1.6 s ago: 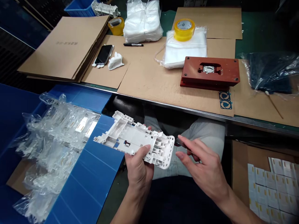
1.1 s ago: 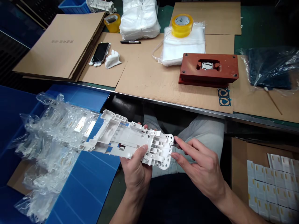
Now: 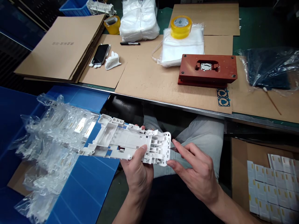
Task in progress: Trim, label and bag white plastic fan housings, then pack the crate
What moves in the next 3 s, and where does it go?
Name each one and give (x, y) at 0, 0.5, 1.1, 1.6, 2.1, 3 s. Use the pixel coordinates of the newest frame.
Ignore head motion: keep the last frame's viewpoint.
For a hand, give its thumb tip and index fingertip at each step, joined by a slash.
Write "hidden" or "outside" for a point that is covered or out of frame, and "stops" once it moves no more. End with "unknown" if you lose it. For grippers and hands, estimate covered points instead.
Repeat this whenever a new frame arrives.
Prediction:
white plastic fan housing: (128, 141) (121, 136) (154, 150) (164, 181) (165, 181) (171, 174)
cream-handled trimming knife: (177, 149) (187, 154) (210, 132) (195, 120) (197, 118) (182, 137)
left hand: (146, 143)/(121, 129) (141, 140)/(115, 127) (136, 140)/(154, 132) (136, 143)/(176, 148) (141, 143)/(178, 150) (153, 145)/(177, 153)
right hand: (170, 161)/(174, 141) (181, 154)/(179, 150) (195, 139)/(187, 128) (181, 148)/(172, 131) (180, 149)/(174, 131) (173, 142)/(172, 142)

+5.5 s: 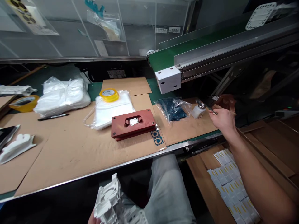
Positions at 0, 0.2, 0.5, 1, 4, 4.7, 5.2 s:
cream-handled trimming knife: hidden hidden (169, 196) outside (191, 197) outside (156, 219)
wooden cotton swab: (208, 108) (208, 114) (137, 184) (113, 221) (167, 139) stops
silver plate with yellow strips: hidden hidden hidden hidden (179, 197) outside outside
right hand: (212, 113)/(212, 114) (206, 118)/(206, 116) (157, 189)/(151, 183) outside/(127, 223) (178, 200)/(179, 191) outside/(140, 223) outside/(142, 212)

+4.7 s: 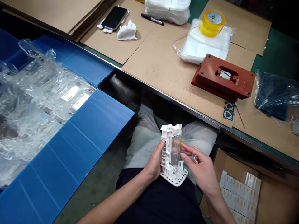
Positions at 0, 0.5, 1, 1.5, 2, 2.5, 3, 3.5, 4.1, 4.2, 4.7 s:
white plastic fan housing: (172, 154) (172, 158) (169, 160) stops
cream-handled trimming knife: (195, 159) (193, 153) (185, 166) (183, 168) (183, 166) stops
silver plate with yellow strips: (176, 150) (173, 151) (169, 157) (170, 161) (169, 161) (169, 158) stops
left hand: (165, 139)/(177, 139) (161, 138)/(175, 139) (176, 168)/(166, 135) (171, 172)/(164, 139) (172, 171)/(162, 138) (171, 170)/(162, 137) (172, 169)/(162, 137) (172, 170)/(163, 138) (172, 168)/(162, 138) (171, 169)/(162, 138) (172, 166)/(163, 139)
right hand: (182, 154)/(180, 144) (179, 155)/(179, 140) (171, 163)/(170, 152) (169, 167)/(170, 158) (169, 166)/(169, 156) (168, 165)/(168, 154) (169, 165)/(169, 154) stops

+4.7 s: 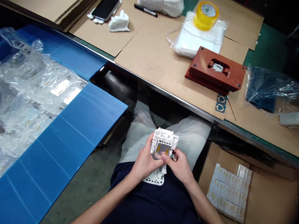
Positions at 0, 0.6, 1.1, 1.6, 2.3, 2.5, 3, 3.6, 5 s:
white plastic fan housing: (162, 154) (163, 153) (157, 153) (156, 146) (157, 138) (158, 136) (159, 139) stops
cream-handled trimming knife: (174, 157) (179, 153) (218, 143) (232, 109) (212, 136) (199, 153) (186, 149) (188, 149) (186, 147)
silver plate with yellow strips: (162, 150) (165, 147) (160, 145) (159, 136) hidden hidden hidden hidden hidden
blue square fan label: (220, 108) (220, 108) (220, 108) (220, 108) (193, 128) (177, 140) (163, 140) stops
left hand: (165, 158)/(157, 132) (167, 156)/(157, 129) (163, 153)/(152, 129) (164, 136)/(158, 127) (163, 142)/(159, 135) (161, 140)/(158, 136) (162, 141)/(160, 139) (163, 141)/(161, 140) (161, 142)/(161, 138)
right hand: (163, 155)/(163, 146) (175, 147)/(172, 144) (210, 135)/(208, 142) (227, 107)/(225, 103) unknown

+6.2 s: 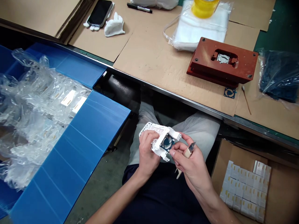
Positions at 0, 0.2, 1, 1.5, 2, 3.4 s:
white plastic fan housing: (161, 141) (166, 142) (162, 147) (164, 148) (164, 149) (179, 116)
cream-handled trimming knife: (187, 156) (198, 160) (184, 150) (186, 149) (185, 151) (208, 137)
blue square fan label: (168, 143) (169, 141) (171, 147) (171, 147) (172, 147) (156, 105)
left hand: (165, 144)/(162, 140) (165, 144)/(163, 143) (165, 148)/(163, 148) (166, 148)/(163, 148) (165, 149)/(164, 149) (181, 118)/(174, 105)
right hand: (172, 148)/(178, 134) (181, 149)/(179, 143) (172, 157)/(168, 138) (172, 157)/(168, 135) (174, 157)/(167, 138) (208, 125)/(205, 109)

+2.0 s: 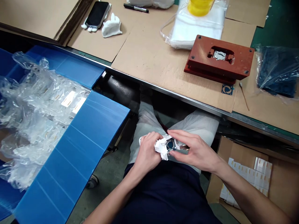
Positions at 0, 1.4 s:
white plastic fan housing: (163, 146) (176, 113)
cream-handled trimming knife: (183, 147) (205, 133)
blue square fan label: (171, 144) (153, 102)
left hand: (163, 147)/(163, 146) (177, 114)/(170, 102)
right hand: (172, 153)/(165, 135) (205, 121)/(202, 105)

